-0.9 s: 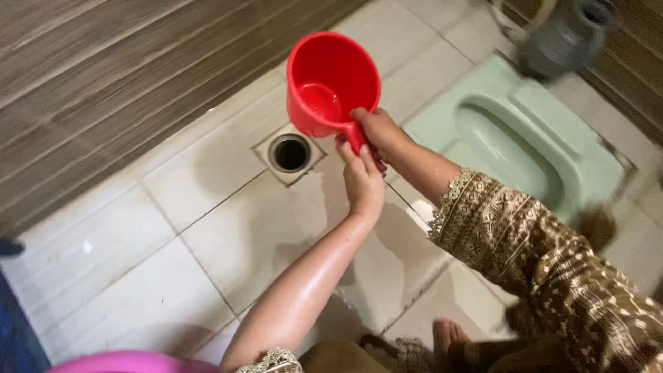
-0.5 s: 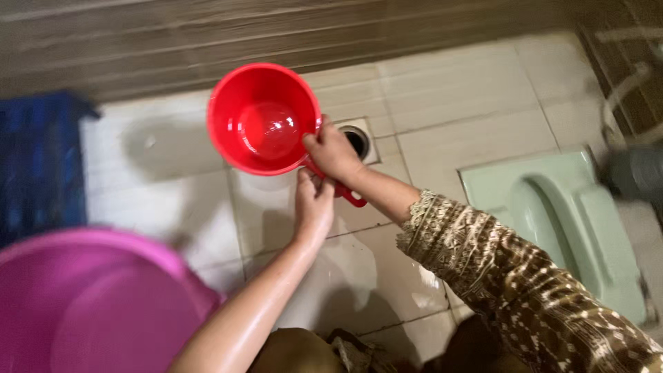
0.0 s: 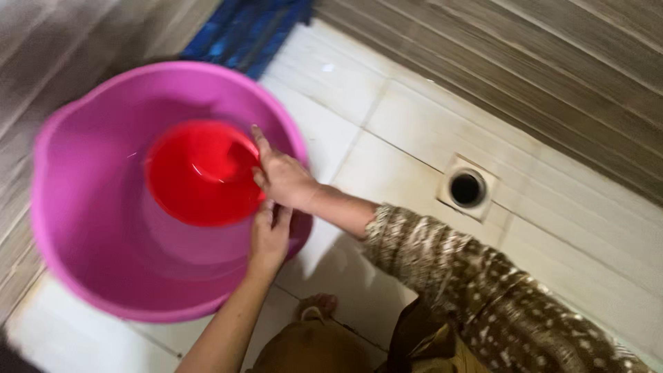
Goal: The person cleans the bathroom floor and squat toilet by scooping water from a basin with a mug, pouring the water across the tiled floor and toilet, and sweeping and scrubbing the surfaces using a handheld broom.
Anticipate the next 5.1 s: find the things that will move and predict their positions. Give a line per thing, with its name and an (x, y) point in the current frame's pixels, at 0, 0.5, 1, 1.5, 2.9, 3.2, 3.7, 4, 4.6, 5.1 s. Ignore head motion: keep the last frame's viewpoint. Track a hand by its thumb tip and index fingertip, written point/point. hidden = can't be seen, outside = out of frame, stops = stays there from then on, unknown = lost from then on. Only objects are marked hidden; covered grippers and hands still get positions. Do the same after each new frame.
red plastic mug: (205, 173) (207, 187) (202, 214) (199, 201) (359, 78) (372, 122) (376, 122) (380, 133) (396, 147) (468, 176)
left hand: (288, 204)/(284, 200) (241, 256)/(228, 247) (239, 237)/(221, 240) (222, 211)/(191, 246) (362, 117)/(315, 123) (377, 149)/(329, 141) (380, 150)/(336, 136) (375, 153)/(342, 153) (390, 164)/(357, 158) (451, 186)/(429, 159)
right hand: (251, 172)/(257, 124) (237, 195)/(206, 169) (228, 224)/(216, 189) (231, 206)/(232, 180) (417, 85)/(415, 88) (410, 129)/(414, 135) (409, 151)/(417, 140) (417, 163)/(418, 162) (462, 168)/(466, 161) (503, 185)/(511, 184)

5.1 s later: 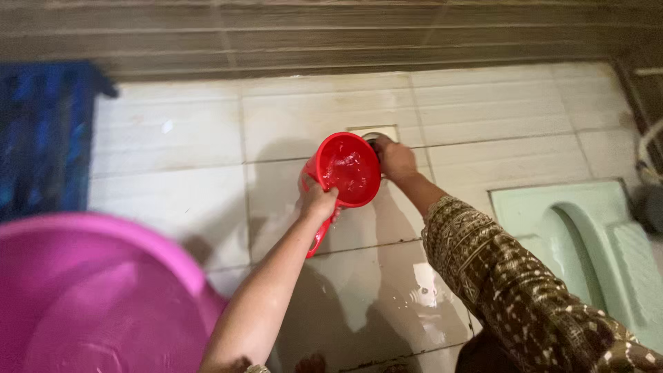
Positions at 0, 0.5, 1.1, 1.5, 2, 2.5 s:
red plastic mug: (343, 171) (432, 186) (541, 206) (542, 219) (659, 273) outside
left hand: (334, 191)/(301, 175) (413, 201)/(413, 190) (515, 214)/(513, 205) (517, 224)/(513, 203) (626, 269)/(622, 255) outside
right hand: (379, 157)/(384, 151) (529, 247)/(535, 228) (573, 283)/(580, 275) (602, 330)/(619, 323) outside outside

